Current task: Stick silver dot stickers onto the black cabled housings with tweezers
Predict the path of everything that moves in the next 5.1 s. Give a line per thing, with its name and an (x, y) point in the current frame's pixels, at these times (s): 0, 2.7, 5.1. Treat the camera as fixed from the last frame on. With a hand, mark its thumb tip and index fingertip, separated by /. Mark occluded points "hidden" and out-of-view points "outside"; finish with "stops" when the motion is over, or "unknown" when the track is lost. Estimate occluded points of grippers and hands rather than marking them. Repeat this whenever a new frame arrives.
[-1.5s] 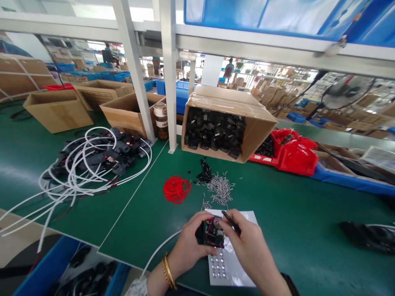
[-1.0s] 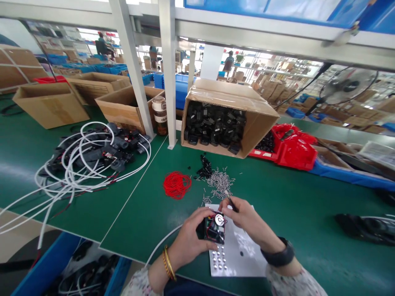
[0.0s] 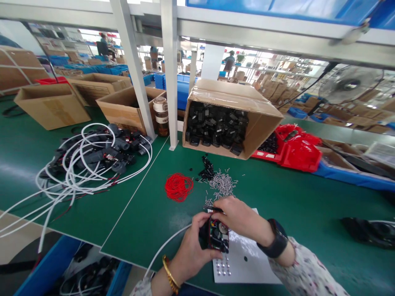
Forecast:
metal tweezers: (215, 209) (240, 237) hidden
left hand: (225, 260)/(210, 216) (216, 221)/(216, 223) (206, 237)/(211, 215)
right hand: (216, 213)/(217, 218) (231, 230)/(220, 232) unknown

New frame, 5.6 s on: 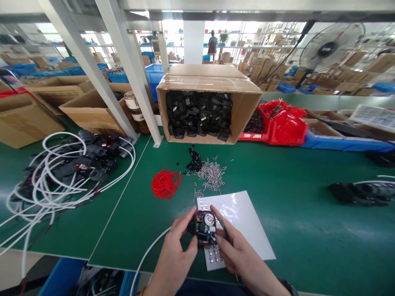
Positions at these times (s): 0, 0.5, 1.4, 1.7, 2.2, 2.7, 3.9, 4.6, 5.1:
black housing with white cable: (206, 227) (205, 227) (204, 224) (189, 226) (202, 266) (202, 265) (201, 222) stops
metal tweezers: (225, 230) (226, 235) (224, 234) (273, 244) (248, 237) (246, 235) (238, 225) (236, 224) (234, 224)
left hand: (193, 237)/(194, 208) (194, 240)/(194, 210) (207, 244)/(197, 205) (197, 246)/(193, 214) outside/(213, 241) outside/(211, 251) (208, 240)/(195, 206) stops
right hand: (214, 232)/(212, 207) (211, 236)/(211, 208) (213, 235)/(212, 207) (281, 222)/(250, 231) (231, 229)/(232, 233) (231, 229)/(230, 237) (224, 222)/(224, 223) (219, 222)/(220, 223) (219, 222)/(220, 223)

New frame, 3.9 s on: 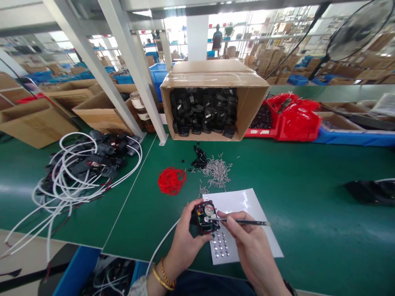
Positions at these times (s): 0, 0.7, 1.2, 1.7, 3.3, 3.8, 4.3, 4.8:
metal tweezers: (243, 221) (240, 220) (239, 220) (239, 219) hidden hidden (244, 213) (242, 222)
left hand: (213, 235)/(200, 202) (212, 233)/(201, 202) (212, 232)/(200, 202) (211, 231)/(192, 198) (195, 214)/(200, 200) (196, 234)/(197, 201) (198, 232)/(198, 201) (202, 231)/(199, 204)

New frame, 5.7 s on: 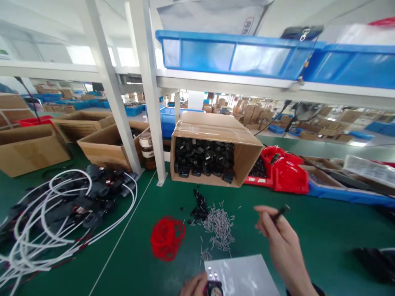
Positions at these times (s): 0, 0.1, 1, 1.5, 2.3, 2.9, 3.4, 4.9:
metal tweezers: (277, 216) (234, 174) hidden hidden outside outside outside outside
black plastic housing cover: (228, 176) (227, 175) (231, 193) outside outside outside outside outside
right hand: (255, 212)/(248, 210) (233, 179)/(234, 179) (228, 194)/(232, 187) (268, 295)/(250, 285) outside/(240, 295) outside outside outside

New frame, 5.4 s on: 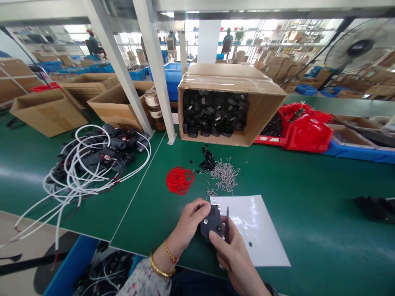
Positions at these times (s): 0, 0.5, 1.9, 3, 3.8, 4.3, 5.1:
black housing with white cable: (203, 224) (205, 226) (217, 218) (217, 217) (216, 216) (216, 217) (215, 209)
metal tweezers: (229, 228) (228, 230) (252, 212) (255, 221) (250, 212) (248, 216) (251, 238)
black plastic housing cover: (211, 222) (213, 225) (252, 219) (253, 208) stops
left hand: (211, 206)/(214, 211) (212, 213)/(216, 209) (224, 238)/(217, 205) (227, 239)/(217, 203) (226, 238)/(217, 201) (226, 239)/(218, 202) (226, 227)/(216, 197)

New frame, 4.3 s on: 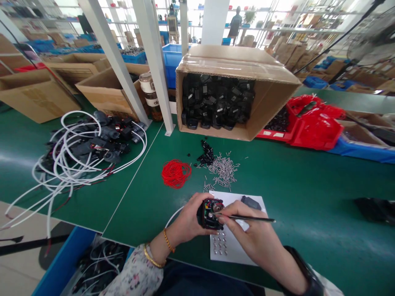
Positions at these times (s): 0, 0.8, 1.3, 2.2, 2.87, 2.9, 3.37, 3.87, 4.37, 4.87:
black housing with white cable: (211, 214) (211, 206) (212, 205) (212, 204) (218, 204) (218, 204) (221, 207) (222, 207) (227, 205) (224, 202)
metal tweezers: (246, 218) (248, 240) (250, 237) (238, 240) (259, 208) (261, 206) (268, 212) (267, 212) (265, 224) (255, 215)
left hand: (220, 237)/(215, 199) (221, 224)/(212, 194) (223, 223)/(214, 194) (221, 222)/(213, 193) (227, 217)/(227, 202) (227, 217)/(226, 202) (228, 218)/(221, 197) (229, 220)/(218, 190) (235, 215)/(226, 191) (223, 207)/(229, 198)
right hand: (224, 214)/(222, 221) (221, 220)/(218, 217) (226, 219)/(222, 213) (221, 219)/(214, 216) (242, 199)/(236, 204) (243, 198)/(239, 203) (245, 202)/(243, 203) (243, 204)/(242, 208) (245, 210)/(238, 205) (246, 207)/(237, 202)

